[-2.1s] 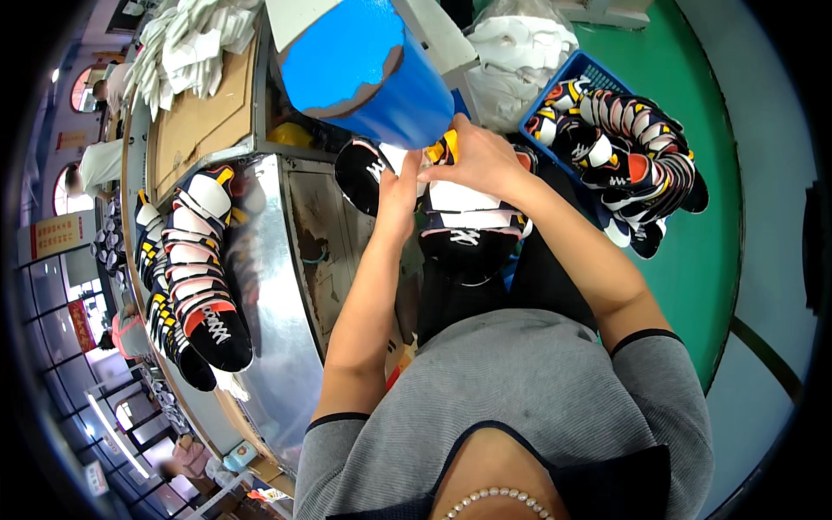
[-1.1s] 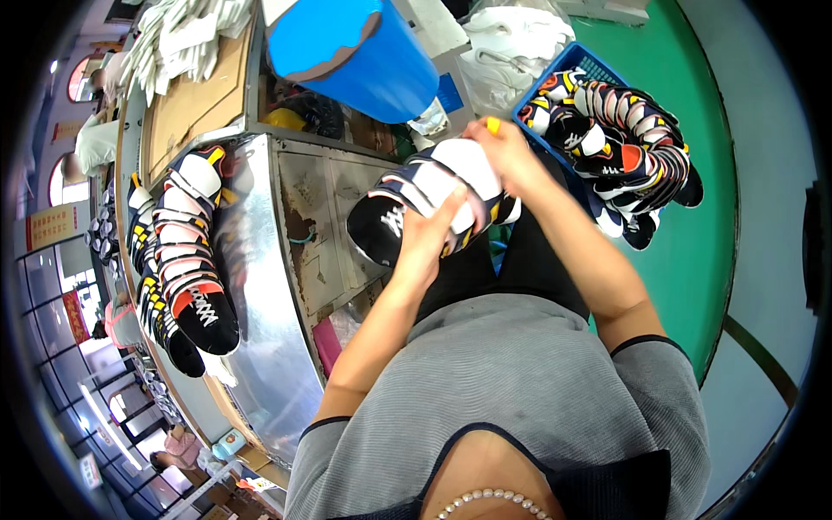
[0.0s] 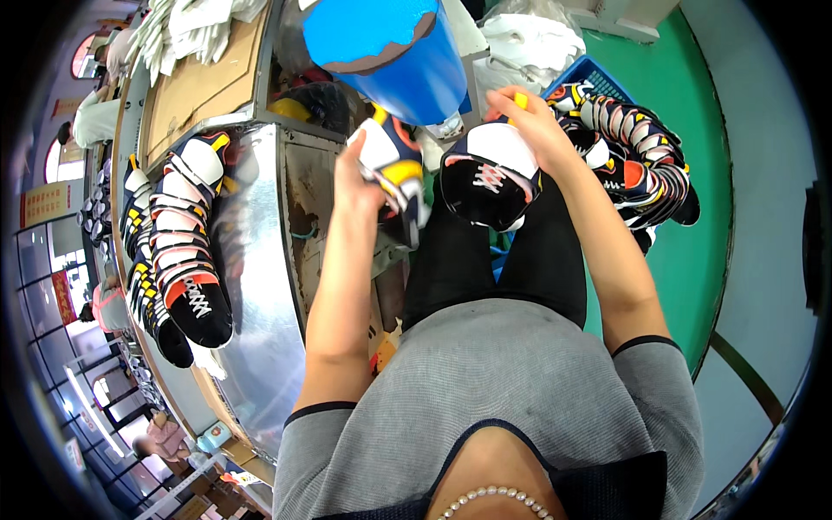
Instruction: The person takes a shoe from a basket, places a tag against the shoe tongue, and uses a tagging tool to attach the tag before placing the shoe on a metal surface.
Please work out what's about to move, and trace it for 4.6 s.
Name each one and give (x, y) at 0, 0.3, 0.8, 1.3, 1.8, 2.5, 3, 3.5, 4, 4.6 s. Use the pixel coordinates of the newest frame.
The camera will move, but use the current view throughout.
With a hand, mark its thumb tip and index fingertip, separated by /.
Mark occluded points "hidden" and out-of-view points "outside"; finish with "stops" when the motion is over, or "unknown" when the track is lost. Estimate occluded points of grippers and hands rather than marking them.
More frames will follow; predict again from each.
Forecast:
long row of nested shoe uppers: (182, 238) (182, 238) (182, 238) (182, 238) (185, 241) (184, 255) stops
small bunch of shoe uppers: (393, 169) (386, 216) (362, 162) (377, 216) (225, 358) (214, 332) stops
black and white shoe uppers with yellow tabs: (490, 175) (441, 182) hidden hidden hidden hidden hidden hidden hidden hidden
black shoe upper with yellow tab: hidden (523, 175) (523, 175) (515, 185) (522, 156) (429, 250) (394, 204) (381, 142) (356, 193) (366, 151)
black shoe upper with yellow tab: hidden hidden hidden hidden hidden hidden (520, 222) (467, 185) (479, 172) (421, 146)
left hand: (369, 135)/(390, 130) (429, 193)/(418, 172) (413, 135)/(408, 128) (357, 207)/(366, 195) (201, 308)/(197, 316) (444, 196)/(472, 196) (437, 175)/(443, 167) (423, 133)/(423, 124) (373, 166)/(388, 160) (421, 129)/(416, 118)
right hand: (495, 97)/(493, 105) (477, 132)/(468, 137) (454, 115)/(454, 121) (512, 153)/(505, 123) (542, 120)/(543, 98) (484, 195)/(510, 132) (505, 167)/(509, 149) (454, 122)/(456, 124) (509, 105)/(506, 104) (461, 120)/(461, 124)

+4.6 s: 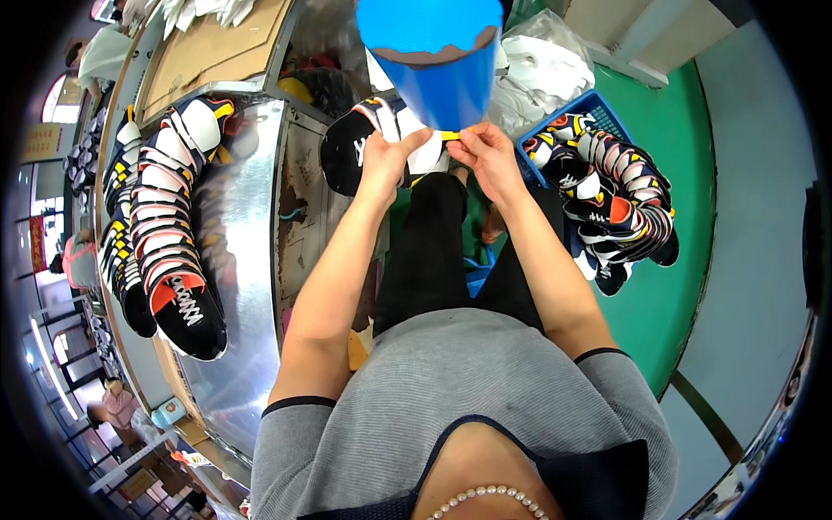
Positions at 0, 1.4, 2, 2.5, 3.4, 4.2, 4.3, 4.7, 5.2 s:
long row of nested shoe uppers: (166, 224) (164, 235) (156, 223) (138, 227) hidden (148, 246) stops
black shoe upper with yellow tab: (370, 146) (205, 341) hidden hidden hidden hidden hidden hidden hidden
short stack of nested shoe uppers: (627, 224) (627, 224) (627, 224) (627, 224) (640, 216) (476, 241) (469, 245) (500, 253) (501, 253)
black shoe upper with yellow tab: hidden hidden hidden hidden hidden hidden hidden (418, 275) (367, 243)
left hand: (427, 133)/(423, 121) (184, 282)/(181, 284) (163, 285)/(164, 283) (173, 282)/(164, 280) (634, 253)/(625, 239) (504, 235)/(477, 215) (504, 231)/(478, 213) (432, 254)/(454, 246) (354, 216)/(384, 205)
right hand: (466, 131)/(465, 134) (207, 127)/(198, 106) (174, 146)/(164, 125) (531, 239)/(530, 228) (662, 242)/(653, 244) (527, 212)/(498, 210) (523, 225)/(502, 227) (530, 221)/(535, 200) (469, 166)/(458, 162)

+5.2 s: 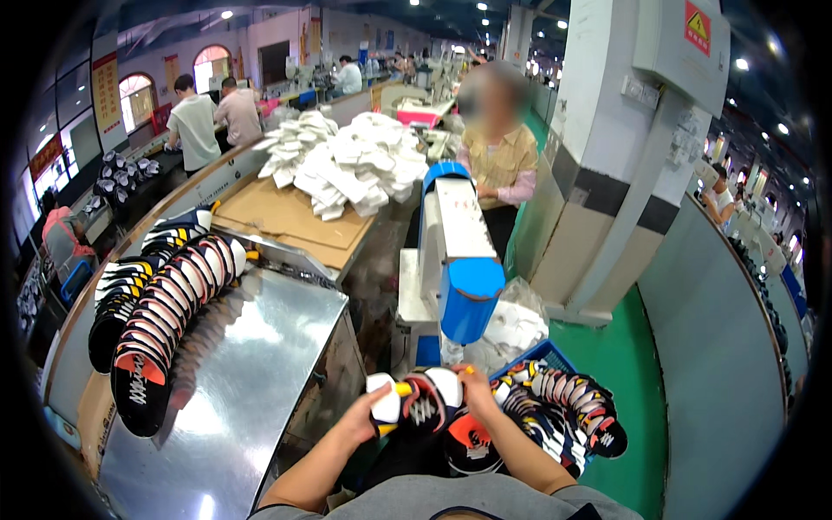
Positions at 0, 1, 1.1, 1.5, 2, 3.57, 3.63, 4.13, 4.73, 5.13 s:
black shoe upper with yellow tab: (386, 403) (443, 340) (441, 342) (438, 369) (424, 334) (513, 416) (498, 412) (467, 369) (428, 335) (436, 335)
black shoe upper with yellow tab: (429, 400) (447, 383) (445, 383) (441, 381) hidden hidden hidden (469, 377) (442, 397) (444, 396)
left hand: (386, 380)/(404, 382) (435, 337)/(442, 338) (425, 333)/(435, 335) (424, 378)/(429, 381) (438, 337)/(437, 337) (406, 403)/(434, 392) (427, 378)/(453, 383) (422, 371)/(430, 371) (444, 351)/(443, 352) (415, 330)/(423, 332)
right hand: (462, 372)/(454, 369) (465, 342)/(464, 346) (469, 340)/(468, 344) (466, 360)/(458, 360) (465, 347)/(465, 350) (466, 380)/(474, 360) (454, 384)/(467, 362) (494, 359)/(490, 355) (461, 357)/(459, 360) (479, 346)/(472, 353)

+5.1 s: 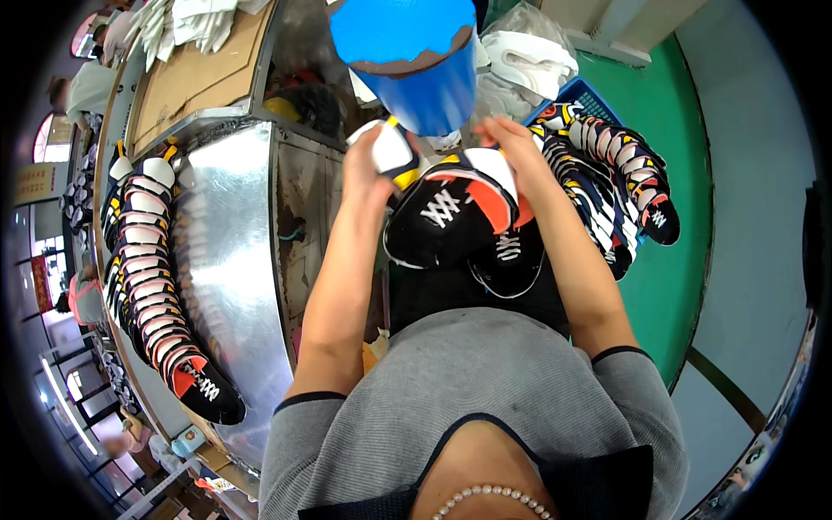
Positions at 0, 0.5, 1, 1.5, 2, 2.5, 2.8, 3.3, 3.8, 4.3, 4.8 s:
short stack of nested shoe uppers: (507, 253) (507, 253) (507, 253) (513, 218) (512, 223) (594, 303) (628, 333) (614, 268) (486, 229) (476, 190) (523, 185)
black shoe upper with yellow tab: (387, 153) (367, 188) (404, 148) (227, 359) (191, 391) hidden hidden hidden (204, 407) stops
black shoe upper with yellow tab: (451, 208) (419, 169) hidden hidden hidden hidden hidden hidden hidden hidden hidden
black shoe upper with yellow tab: hidden hidden hidden hidden hidden hidden hidden (432, 213) (386, 178) (410, 160) (412, 205)
left hand: (381, 126)/(395, 122) (426, 169)/(413, 157) (393, 108)/(409, 111) (202, 379)/(196, 350) (171, 354)/(175, 349) (476, 339)/(496, 281) (526, 187)/(544, 183) (435, 196)/(452, 180) (437, 164)/(439, 161) (394, 119)/(410, 114) (468, 195)/(460, 178)
right hand: (485, 121)/(477, 134) (442, 167)/(453, 150) (466, 111)/(459, 113) (517, 191)/(502, 166) (553, 153)/(572, 119) (584, 204)/(615, 188) (585, 202)/(644, 168) (555, 157)/(561, 147) (471, 157)/(469, 160) (476, 102)/(476, 113) (553, 119)/(542, 123)

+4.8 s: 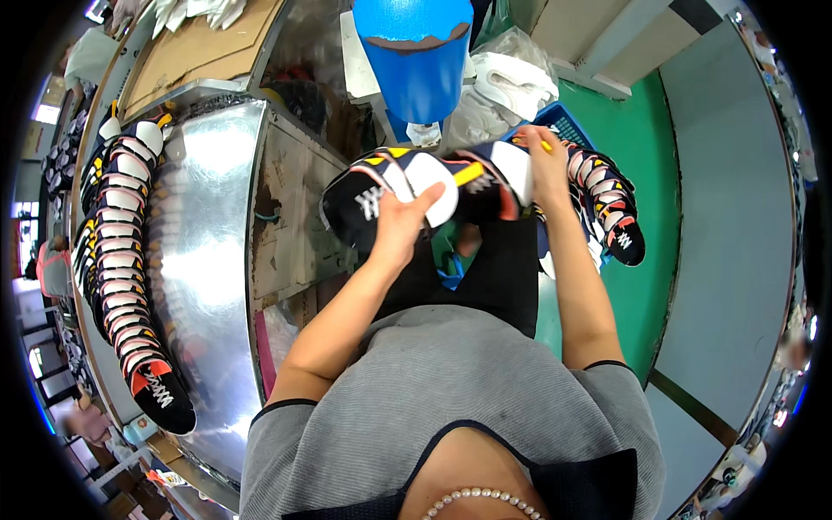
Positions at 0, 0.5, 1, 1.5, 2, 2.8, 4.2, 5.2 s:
long row of nested shoe uppers: (122, 266) (122, 266) (122, 266) (122, 266) (122, 266) (123, 290) hidden hidden
short stack of nested shoe uppers: (494, 179) (427, 189) (461, 176) (391, 153) (373, 135) hidden hidden hidden
black shoe upper with yellow tab: (387, 195) (349, 125) (335, 192) (321, 179) (347, 144) (180, 414) hidden hidden
curved stack of nested shoe uppers: (605, 185) (605, 185) (605, 185) (605, 185) (605, 185) (605, 185) (590, 182) (575, 168)
left hand: (441, 189)/(435, 174) (404, 139)/(402, 127) (361, 179)/(356, 170) (392, 154)/(379, 138) (369, 125)/(385, 123) (135, 367)/(141, 387) (541, 183)/(536, 179) (549, 150)/(543, 161)
right hand: (527, 130)/(516, 133) (441, 133)/(439, 135) (511, 118)/(508, 132) (437, 137)/(436, 141) (440, 112)/(433, 108) (480, 192)/(480, 195) (633, 247)/(641, 233) (614, 202)/(613, 177)

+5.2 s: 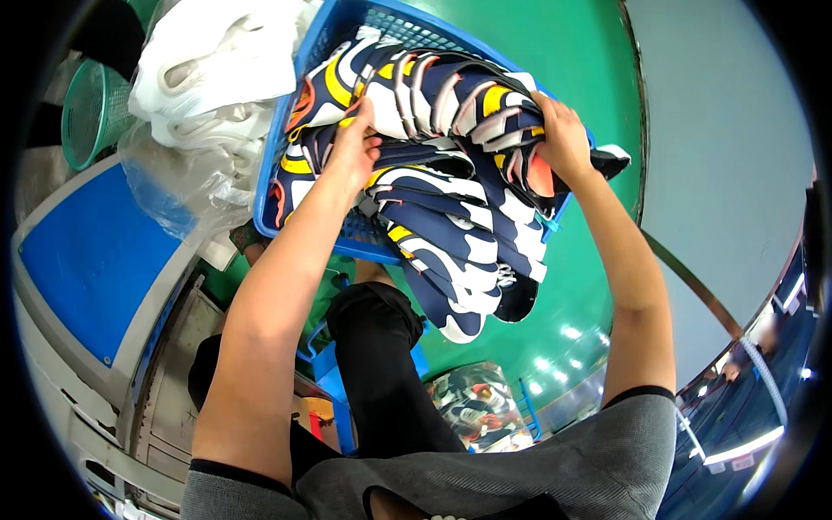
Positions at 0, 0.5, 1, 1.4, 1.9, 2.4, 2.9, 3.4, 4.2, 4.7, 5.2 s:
curved stack of nested shoe uppers: (442, 97) (524, 259) (347, 442) (322, 432) (327, 452) outside outside stops
black shoe upper with yellow tab: hidden hidden hidden hidden hidden outside outside outside (184, 503) outside outside
black shoe upper with yellow tab: hidden hidden hidden hidden hidden outside outside outside (259, 502) (246, 496) (203, 518)
left hand: (369, 101)/(373, 114) (441, 424)/(448, 408) (267, 492)/(298, 457) outside (316, 486)/(276, 472) outside outside/(257, 515) outside (194, 510)/(184, 492) outside/(251, 519) outside/(197, 514)
right hand: (548, 140)/(534, 89) (624, 285)/(643, 249) (373, 502)/(375, 444) (353, 479)/(364, 440) outside/(340, 460) outside outside outside (206, 504)/(209, 498) (221, 508)/(218, 488) outside/(215, 510)

